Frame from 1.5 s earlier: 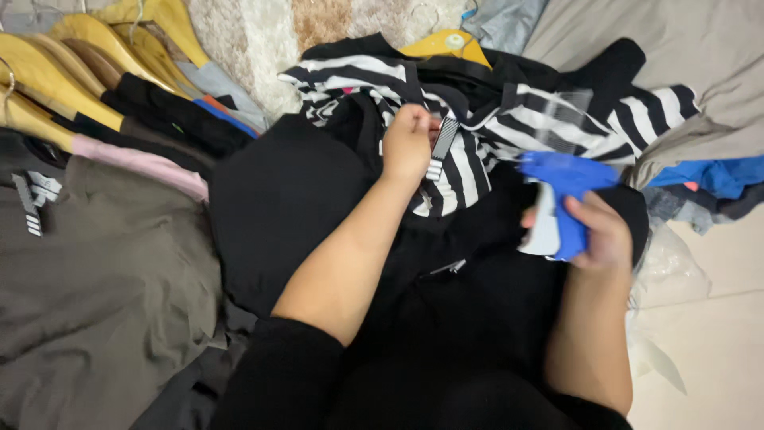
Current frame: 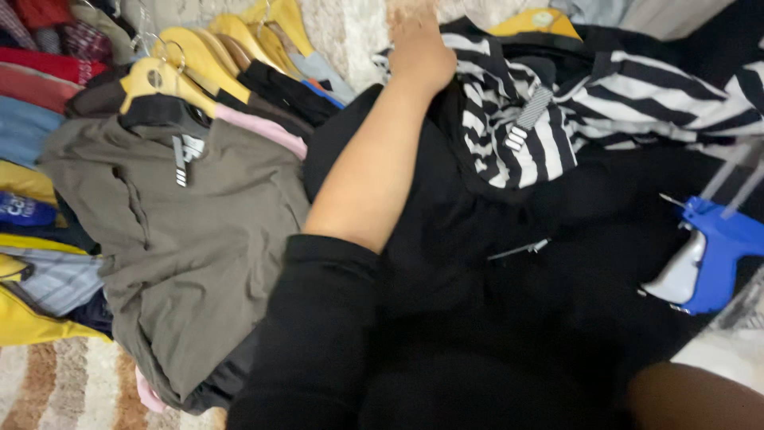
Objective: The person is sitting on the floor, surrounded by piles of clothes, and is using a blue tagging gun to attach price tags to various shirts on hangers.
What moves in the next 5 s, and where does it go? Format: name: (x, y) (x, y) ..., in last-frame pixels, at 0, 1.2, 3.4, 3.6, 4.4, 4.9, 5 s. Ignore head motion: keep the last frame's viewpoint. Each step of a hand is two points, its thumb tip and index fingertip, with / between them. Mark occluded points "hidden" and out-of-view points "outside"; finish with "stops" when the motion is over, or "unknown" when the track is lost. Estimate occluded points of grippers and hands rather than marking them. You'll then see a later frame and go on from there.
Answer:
striped anchor T-shirt on hanger: (549, 113) (563, 88) (199, 230) (148, 294) (215, 195) stops
black shirt on yellow hanger: (585, 42) (585, 42) hidden hidden (526, 80) (515, 73) (512, 69)
left hand: (452, 52)/(437, 13) outside outside unknown

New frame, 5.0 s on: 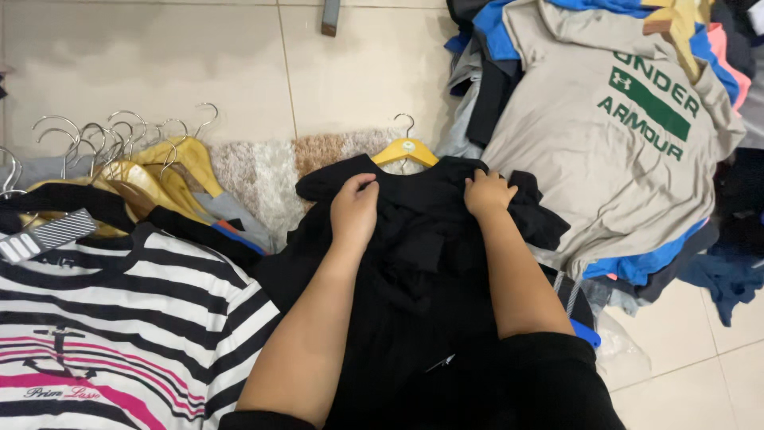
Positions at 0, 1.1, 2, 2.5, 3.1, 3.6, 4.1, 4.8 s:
black shirt on yellow hanger: (418, 225) (458, 228) (485, 235) (481, 231) (496, 239) (486, 238) (480, 236) (486, 230)
clear plastic bag of tags: (621, 343) (621, 343) (597, 362) (608, 351) (586, 349) (595, 341) (613, 361) (605, 348)
left hand: (374, 188)/(373, 180) (387, 194)/(365, 163) (425, 272)/(428, 261) (432, 268)/(424, 257) (399, 244)/(409, 235) (417, 248)/(422, 237) (413, 250)/(430, 233) (420, 244)/(424, 223)
right hand: (468, 185)/(477, 180) (520, 185)/(526, 173) (626, 377)/(629, 376) (601, 339)/(620, 333) (592, 344)/(598, 345) (590, 347)/(592, 357) (645, 388)/(630, 390) (580, 373)/(584, 373)

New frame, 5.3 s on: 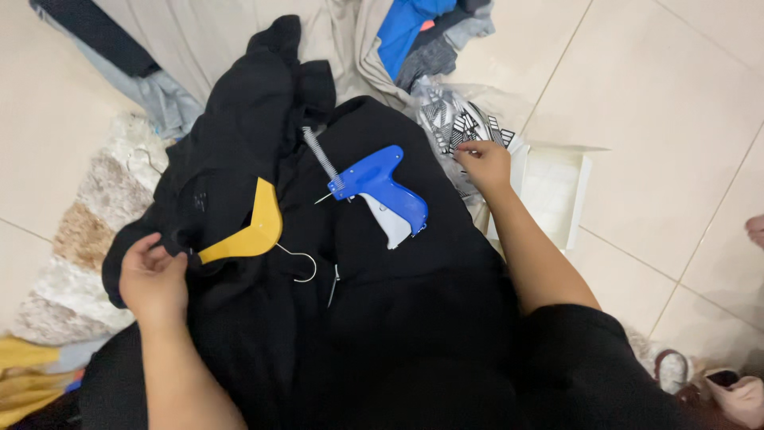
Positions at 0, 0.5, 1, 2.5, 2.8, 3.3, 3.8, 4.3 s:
blue tagging gun: (382, 191) (382, 191) (382, 191) (382, 191) (382, 191) (376, 188) (252, 176) (222, 197)
black shirt on yellow hanger: (239, 149) (219, 159) (191, 187) (149, 210) (172, 194) (182, 201) (169, 218) (174, 200)
striped price tag: (463, 137) (493, 122) (218, 349) (205, 279) (206, 272) (183, 253) (148, 257) (148, 248)
left hand: (182, 259)/(159, 244) (195, 256)/(187, 260) (176, 260)/(176, 256) (159, 271)/(176, 251) (209, 269)/(209, 261) (181, 255)/(176, 246) (148, 263)/(150, 261) (148, 252)/(148, 247)
right hand: (460, 159)/(458, 156) (516, 126)/(518, 126) (200, 303)/(203, 311) (192, 235)/(178, 229) (199, 235)/(192, 236) (322, 231)/(346, 205) (203, 259)/(219, 238) (171, 256)/(176, 236)

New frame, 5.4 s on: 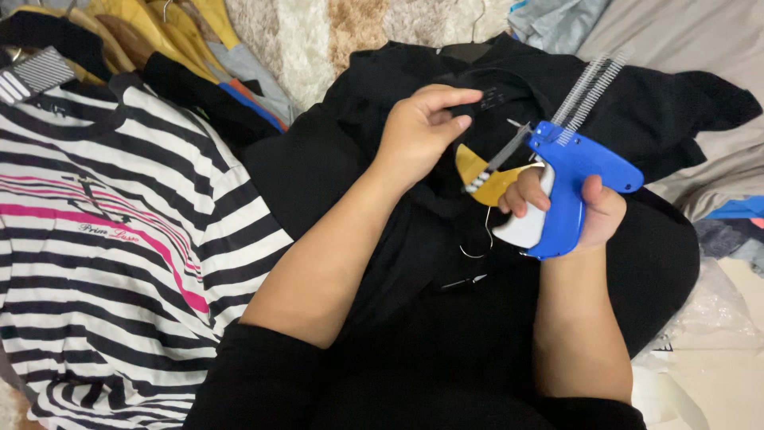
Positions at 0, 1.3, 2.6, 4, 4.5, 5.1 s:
blue tagging gun: (568, 183) (546, 185) (542, 184) (521, 184) (518, 182) (534, 182)
black shirt on yellow hanger: (549, 107) (526, 106) (525, 108) (549, 116) (551, 115) (545, 111)
striped price tag: (497, 161) (473, 170) (470, 170) (470, 178) (470, 174) (470, 158)
left hand: (469, 126)/(477, 99) (474, 131)/(480, 104) (480, 144)/(481, 107) (481, 156)/(490, 109) (485, 150)/(495, 131) (475, 137)/(470, 137)
right hand: (590, 188)/(533, 153) (566, 185)/(509, 168) (560, 184)/(509, 183) (516, 195)/(492, 199) (517, 195)/(490, 192) (517, 193)/(501, 189)

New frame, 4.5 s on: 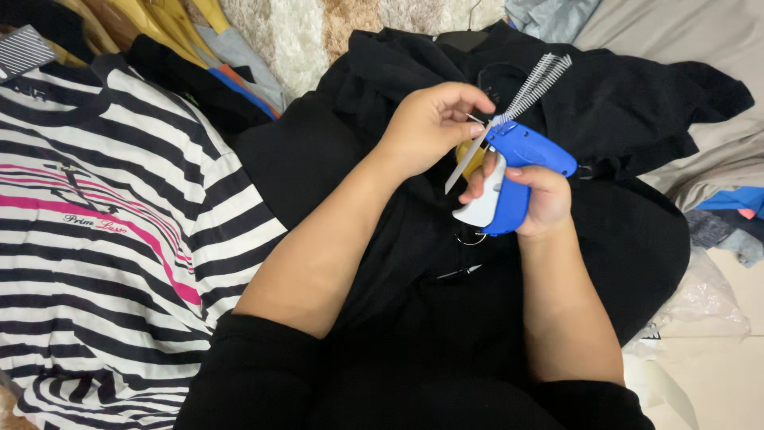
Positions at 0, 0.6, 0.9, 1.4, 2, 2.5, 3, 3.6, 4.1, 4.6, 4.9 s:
blue tagging gun: (514, 171) (529, 171) (636, 231) (654, 301) (661, 309) (649, 315) stops
black shirt on yellow hanger: (549, 102) (545, 97) (525, 106) (543, 125) (557, 125) (489, 217) (586, 33) (637, 94) (35, 309) (39, 312) (24, 277)
striped price tag: (467, 161) (467, 146) (456, 134) (470, 185) (494, 164) hidden hidden hidden hidden hidden hidden
left hand: (482, 137)/(493, 118) (472, 124)/(467, 125) (436, 109)/(443, 109) (458, 160)/(474, 148) (441, 151)/(443, 134) (351, 229)/(328, 195) (263, 188)/(127, 110) (299, 244)/(322, 217) outside (78, 274)/outside (143, 146)/(66, 100)
right hand: (514, 182)/(487, 180) (513, 182)/(498, 178) (619, 234)/(605, 206) (657, 298)/(702, 304) (663, 313)/(720, 315) (638, 229)/(719, 194) outside outside (163, 293)/(108, 231) (226, 194)/(219, 167) (256, 253)/(243, 208)

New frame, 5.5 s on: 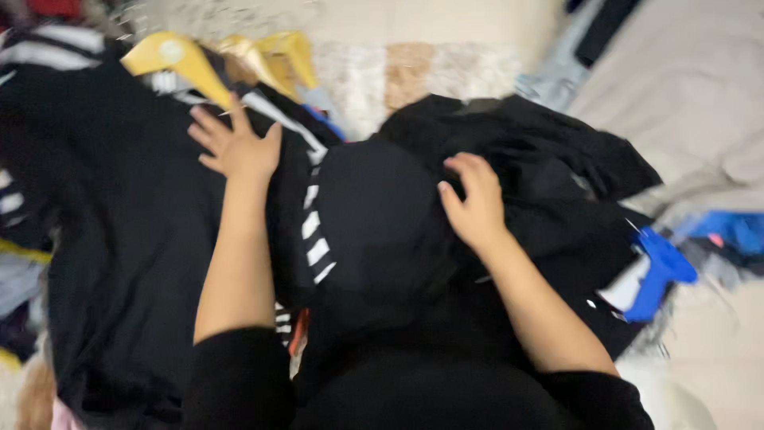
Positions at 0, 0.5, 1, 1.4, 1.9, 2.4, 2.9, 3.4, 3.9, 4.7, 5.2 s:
black shirt on yellow hanger: (143, 227) (163, 232) stops
black shirt on black hanger: (537, 155) (538, 158) (517, 195) (522, 160) (559, 59) (531, 139) (517, 145) stops
small white paper label: hidden hidden (477, 139) (498, 85) (507, 27) (522, 187) (514, 196) (514, 193) (512, 190) (518, 190) (519, 189)
left hand: (283, 132)/(237, 105) (455, 122)/(443, 118) (443, 139)/(422, 129) (467, 85)/(467, 79) (443, 91)/(459, 76) (505, 180)/(517, 174) (487, 160)/(485, 142) (520, 180)/(513, 198) (517, 189)/(511, 192) (518, 200)/(519, 195) (517, 202)/(519, 195)
right hand: (439, 199)/(449, 167) (501, 198)/(501, 190) (511, 273)/(507, 285) (491, 239)/(488, 244) (545, 189)/(535, 186) (533, 189)/(523, 189) (510, 204)/(512, 199) (507, 202)/(508, 194) (514, 199)/(513, 196) (519, 200)/(522, 197) (520, 198)/(522, 196)

